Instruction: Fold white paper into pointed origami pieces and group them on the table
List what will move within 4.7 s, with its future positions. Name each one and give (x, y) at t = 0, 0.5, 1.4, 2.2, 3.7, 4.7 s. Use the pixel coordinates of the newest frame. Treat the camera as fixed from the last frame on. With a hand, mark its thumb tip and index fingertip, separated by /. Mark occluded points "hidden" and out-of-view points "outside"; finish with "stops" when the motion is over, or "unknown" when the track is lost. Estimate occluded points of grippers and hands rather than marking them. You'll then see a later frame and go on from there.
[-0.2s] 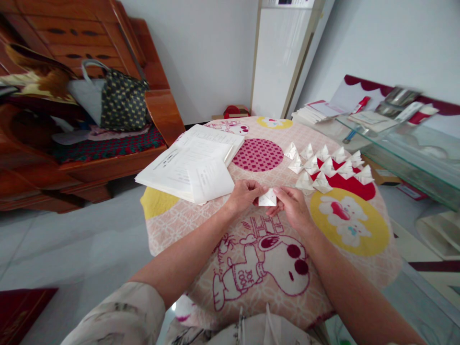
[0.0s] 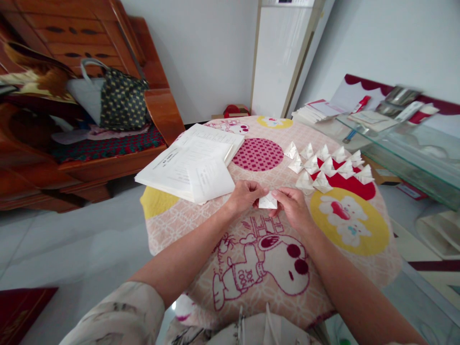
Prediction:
small white folded paper: (268, 201) (264, 197) (265, 198) (266, 202) (264, 212) (263, 210)
left hand: (273, 188)/(262, 200) (267, 185)/(258, 197) (273, 188)/(260, 198) (262, 196)/(268, 196) (259, 213)/(258, 218) (254, 212)/(256, 217)
right hand: (271, 191)/(271, 201) (267, 199)/(267, 209) (268, 200)/(270, 211) (266, 203)/(268, 212) unknown

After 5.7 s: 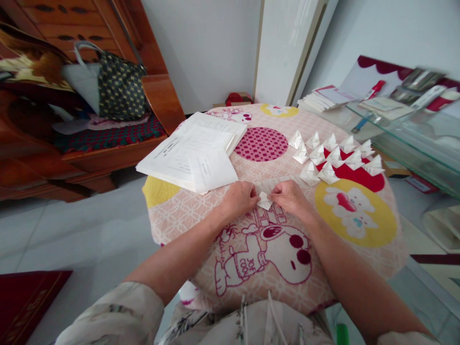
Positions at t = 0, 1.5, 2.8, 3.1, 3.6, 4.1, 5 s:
small white folded paper: (264, 200) (271, 191) (274, 193) (278, 187) (277, 187) (273, 191) (272, 193)
left hand: (257, 197)/(254, 199) (272, 189)/(262, 189) (271, 185)/(266, 190) (272, 193)/(266, 189) (272, 190)/(265, 192) (273, 193)/(267, 197) (275, 193)/(266, 199)
right hand: (270, 196)/(273, 201) (275, 190)/(276, 189) (275, 191)/(277, 195) (280, 186)/(281, 190) (277, 186)/(278, 191) (273, 189)/(275, 195) (275, 190)/(280, 200)

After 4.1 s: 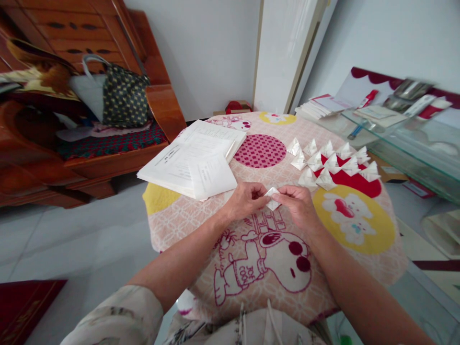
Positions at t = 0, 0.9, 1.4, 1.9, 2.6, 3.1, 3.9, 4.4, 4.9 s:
small white folded paper: (272, 197) (272, 200) (267, 208) (268, 198) (271, 191) (267, 194) (259, 201) stops
left hand: (272, 199)/(267, 203) (274, 199)/(265, 206) (272, 199)/(262, 204) (269, 192)/(262, 197) (270, 196)/(265, 196) (266, 188)/(263, 189) (264, 194)/(262, 194) stops
right hand: (272, 195)/(274, 201) (274, 197)/(279, 206) (270, 203)/(276, 212) (272, 194)/(277, 206) (273, 194)/(275, 200) (274, 197)/(269, 204) (269, 203)/(260, 204) (264, 202)/(260, 202) (266, 199)/(265, 201)

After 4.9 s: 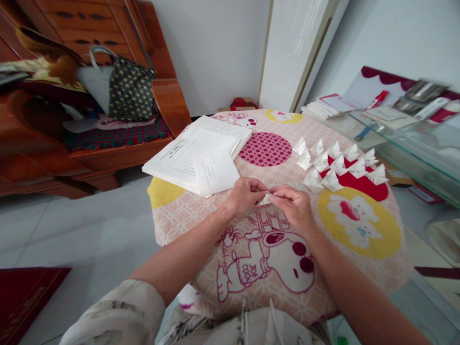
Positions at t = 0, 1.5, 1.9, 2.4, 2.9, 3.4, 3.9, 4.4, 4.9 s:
small white folded paper: (265, 199) (268, 198) (268, 199) (268, 197) (268, 198) (268, 203) (275, 195) stops
left hand: (270, 195)/(268, 196) (269, 195)/(268, 194) (268, 196)/(268, 195) (267, 195)/(268, 193) (268, 195)/(269, 194) (273, 198)/(271, 197) (278, 202)/(271, 207) (274, 203)/(270, 207) (278, 200)/(272, 204)
right hand: (271, 198)/(270, 200) (276, 192)/(277, 205) (275, 193)/(276, 205) (277, 190)/(278, 204) (275, 193)/(277, 204) (272, 197)/(279, 208) (278, 192)/(284, 203) (274, 195)/(281, 205) (277, 193)/(280, 205)

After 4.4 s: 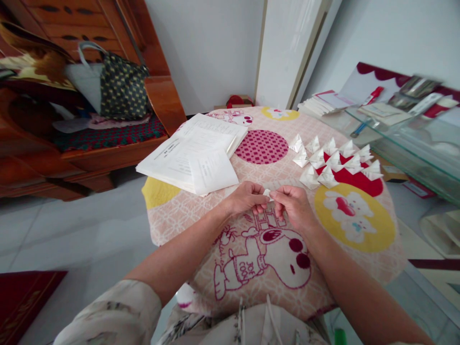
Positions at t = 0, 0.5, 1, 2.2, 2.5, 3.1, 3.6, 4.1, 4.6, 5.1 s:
small white folded paper: (267, 194) (269, 191) (271, 192) (271, 205) (276, 203) stops
left hand: (271, 201)/(267, 205) (275, 198)/(268, 202) (280, 198)/(271, 203) (281, 197)/(265, 205) (280, 200)/(267, 208) (281, 200)/(271, 209) (280, 201)/(270, 212) (283, 204)/(270, 212) (284, 202)/(265, 217) (280, 199)/(272, 204)
right hand: (270, 192)/(277, 202) (273, 191)/(276, 202) (275, 191)/(279, 204) (276, 201)/(277, 212) (279, 201)/(279, 212) (283, 198)/(281, 207) stops

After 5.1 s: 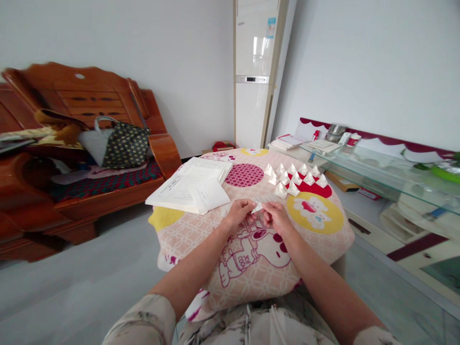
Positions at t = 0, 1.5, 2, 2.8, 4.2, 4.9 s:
left hand: (259, 203)/(256, 211) (262, 217)/(261, 206) (261, 216)/(256, 199) (259, 208)/(258, 205) (254, 209)/(256, 209) (253, 211)/(257, 211)

